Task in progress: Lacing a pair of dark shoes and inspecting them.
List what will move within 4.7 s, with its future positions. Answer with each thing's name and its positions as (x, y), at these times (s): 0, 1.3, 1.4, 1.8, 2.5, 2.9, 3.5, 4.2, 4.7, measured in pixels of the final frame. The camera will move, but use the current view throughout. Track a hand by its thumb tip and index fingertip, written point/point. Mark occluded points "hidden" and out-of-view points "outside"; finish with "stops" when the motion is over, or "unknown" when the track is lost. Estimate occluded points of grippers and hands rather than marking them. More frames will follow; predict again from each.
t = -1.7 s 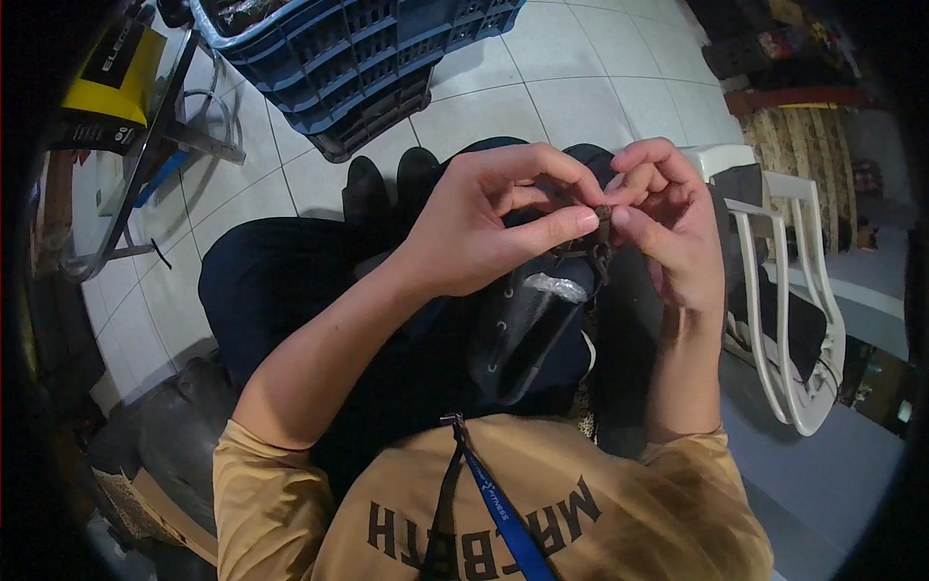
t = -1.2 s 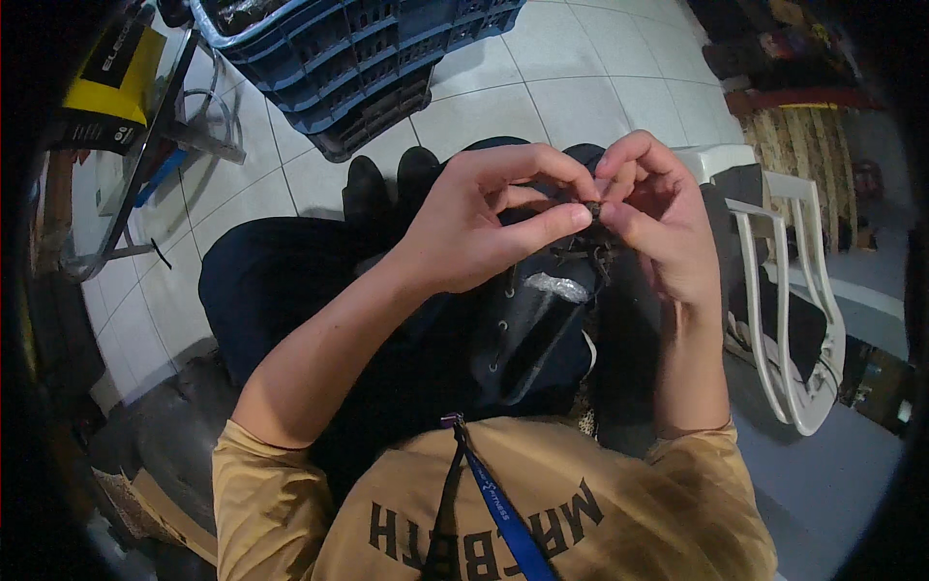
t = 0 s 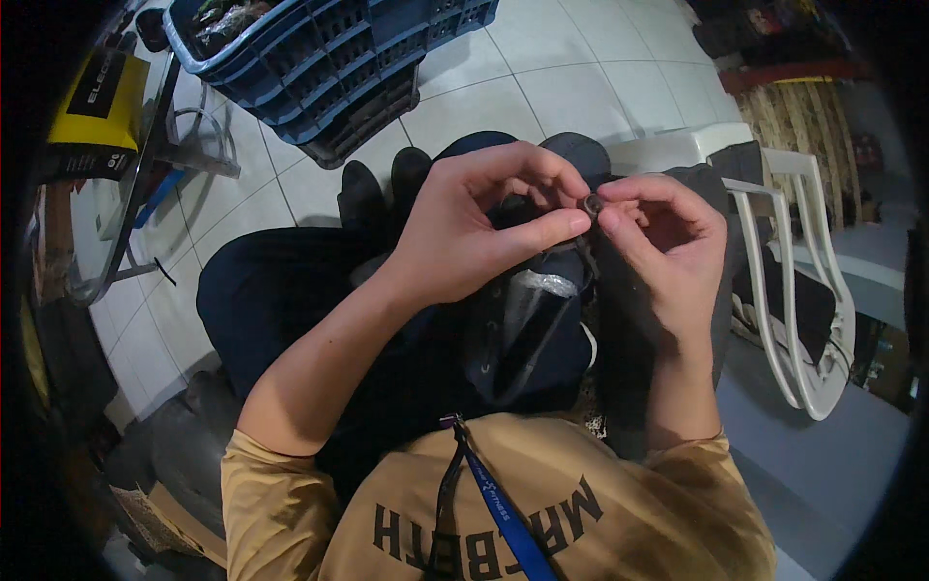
left hand: (575, 227)/(581, 195) (569, 215)/(576, 182) (571, 218)/(578, 188) (568, 217)/(572, 189) (559, 208)/(561, 173) (550, 192)/(553, 177) (566, 203)/(565, 191) (575, 226)/(589, 185) (580, 227)/(587, 193)
right hand: (600, 218)/(605, 188) (605, 204)/(609, 186) (601, 202)/(607, 181) (599, 202)/(613, 174) (580, 219)/(595, 181) (574, 207)/(587, 174) (587, 188)/(587, 174) (615, 194)/(622, 161) (615, 213)/(617, 197)

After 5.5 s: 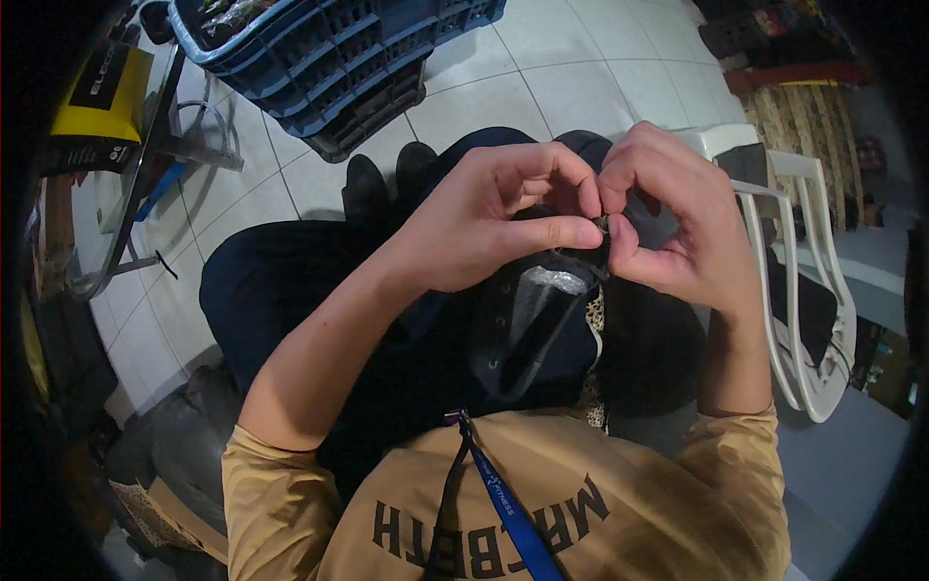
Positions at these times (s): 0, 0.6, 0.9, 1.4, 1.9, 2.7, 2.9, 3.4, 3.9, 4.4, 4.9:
dark boat shoe with brown laces: (543, 292) (549, 283) (541, 279) (553, 236) (566, 254) (541, 244) (547, 249) (550, 273) (549, 277) (560, 271) (550, 267)
left hand: (592, 237)/(594, 213) (564, 244)/(577, 213) (564, 246)/(579, 218) (530, 178)/(541, 156) (519, 200)/(571, 197) (587, 15)/outside (576, 71)/(589, 31) (577, 172)/(612, 130) (632, 165)/(592, 182) (579, 185)/(597, 149) (560, 181)/(569, 162)
right hand: (617, 223)/(629, 204) outside (594, 478)/(608, 445) (575, 264)/(595, 202) (591, 257)/(579, 194) (573, 212)/(572, 212) (578, 204)/(575, 198) (597, 197)/(611, 164) (585, 201)/(590, 158) (593, 203)/(621, 145) (594, 193)/(604, 160)

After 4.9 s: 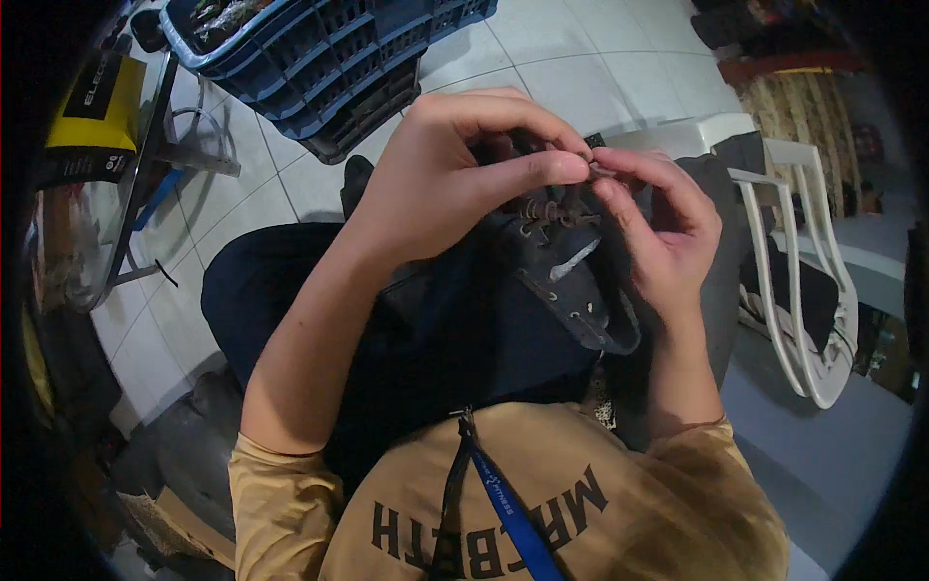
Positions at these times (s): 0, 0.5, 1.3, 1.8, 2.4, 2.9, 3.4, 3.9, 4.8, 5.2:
right hand: (600, 184)/(610, 151) (579, 207)/(580, 186) (583, 207)/(587, 187) (579, 200)/(584, 184) (580, 199)/(580, 179) (581, 188)/(588, 172) (579, 191)/(582, 174) (580, 196)/(582, 181) (585, 199)/(585, 182) (623, 209)/(624, 150)

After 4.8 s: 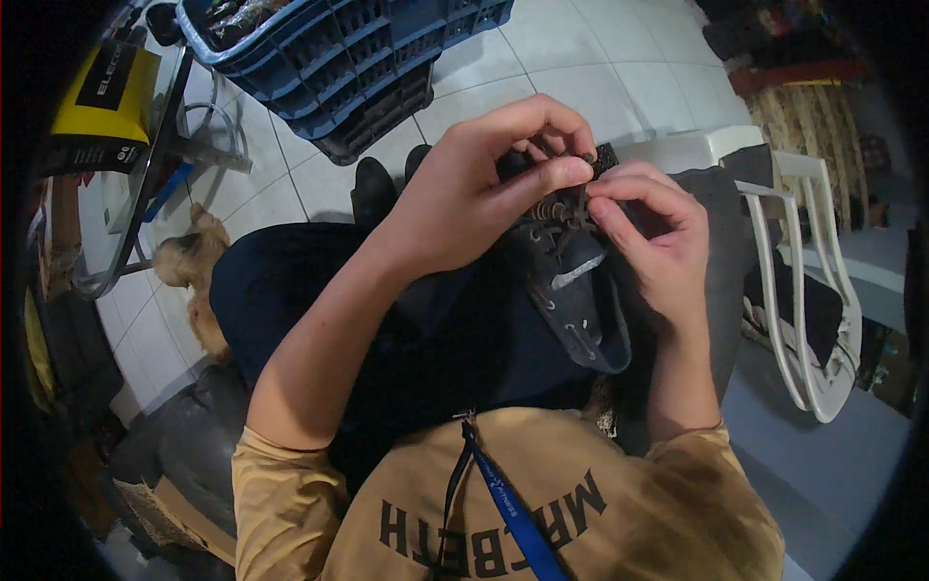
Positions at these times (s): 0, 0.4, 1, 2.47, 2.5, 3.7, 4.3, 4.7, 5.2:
dark boat shoe with brown laces: (565, 267) (565, 266) (563, 277) (583, 262) (580, 281) (564, 273) (557, 272) (557, 273) (568, 273)
left hand: (578, 173)/(583, 154) (583, 166)/(581, 148) (574, 160)/(570, 139) (583, 292)/(555, 194) (577, 278)/(562, 198) (564, 187)/(529, 150) (570, 180)/(520, 154) (573, 200)/(539, 142) (584, 193)/(558, 149)
right hand: (590, 208)/(591, 191) (628, 218)/(629, 160) (668, 314)/(653, 276) (591, 213)/(588, 208) (591, 214)/(588, 209) (580, 198)/(595, 187) (573, 202)/(587, 184) (568, 207)/(580, 179) (585, 189)/(592, 167)

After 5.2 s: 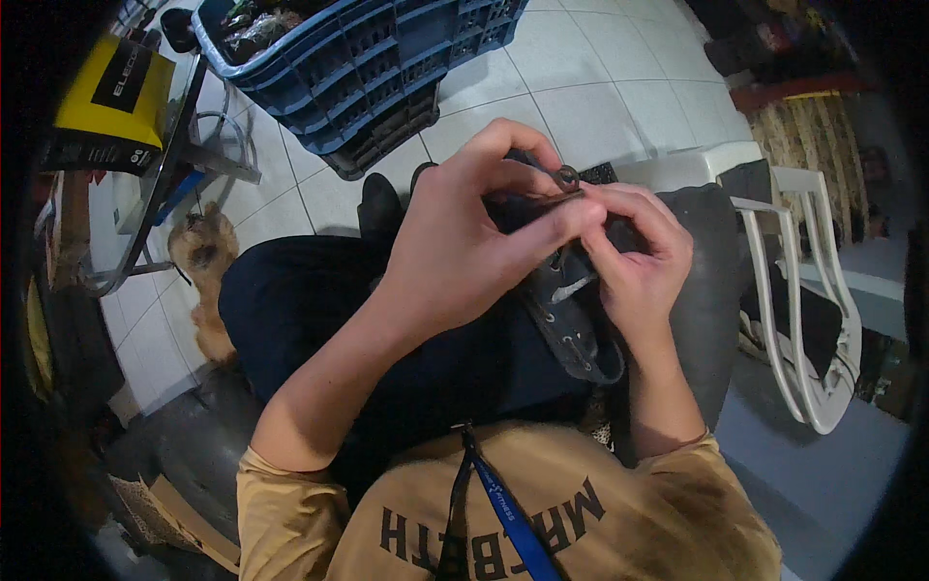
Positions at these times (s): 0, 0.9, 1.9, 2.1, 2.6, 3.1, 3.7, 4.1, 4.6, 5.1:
left hand: (577, 212)/(553, 171) (574, 199)/(564, 166) (556, 193)/(559, 140) (566, 201)/(561, 143) (567, 203)/(557, 154) (572, 197)/(564, 151) (563, 200)/(572, 163) (559, 198)/(558, 164) (573, 208)/(565, 163) (570, 200)/(555, 153)

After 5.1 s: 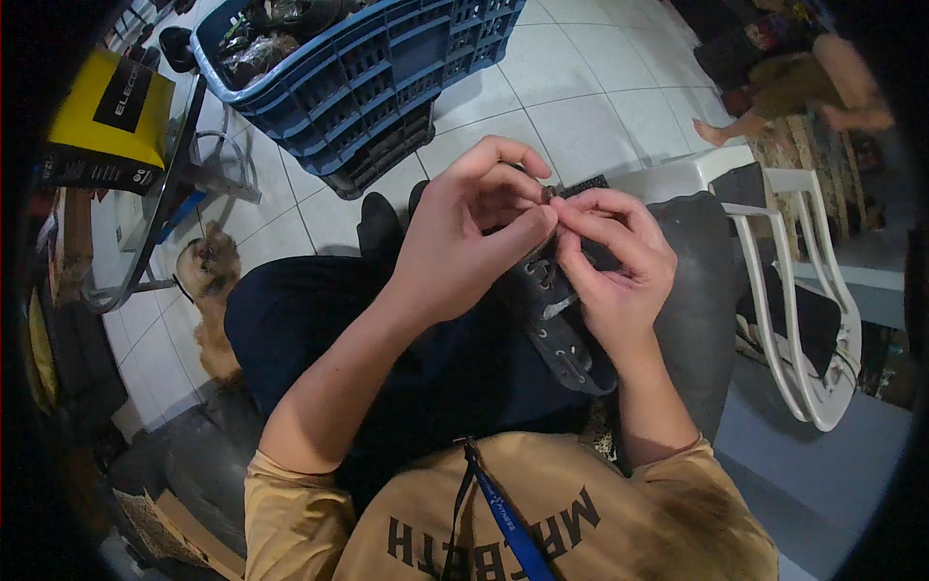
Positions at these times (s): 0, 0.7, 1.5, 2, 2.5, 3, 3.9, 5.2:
left hand: (559, 219)/(543, 173) (554, 215)/(559, 183) (563, 218)/(559, 180) (556, 214)/(539, 183) (559, 214)/(558, 177) (562, 212)/(556, 170) (564, 212)/(562, 180) (562, 221)/(559, 186)
right hand: (564, 227)/(563, 203) (570, 226)/(576, 196) (572, 229)/(584, 206) (565, 230)/(573, 197) (574, 225)/(574, 196) (575, 224)/(580, 197) (570, 222)/(579, 199) (588, 215)/(582, 195)

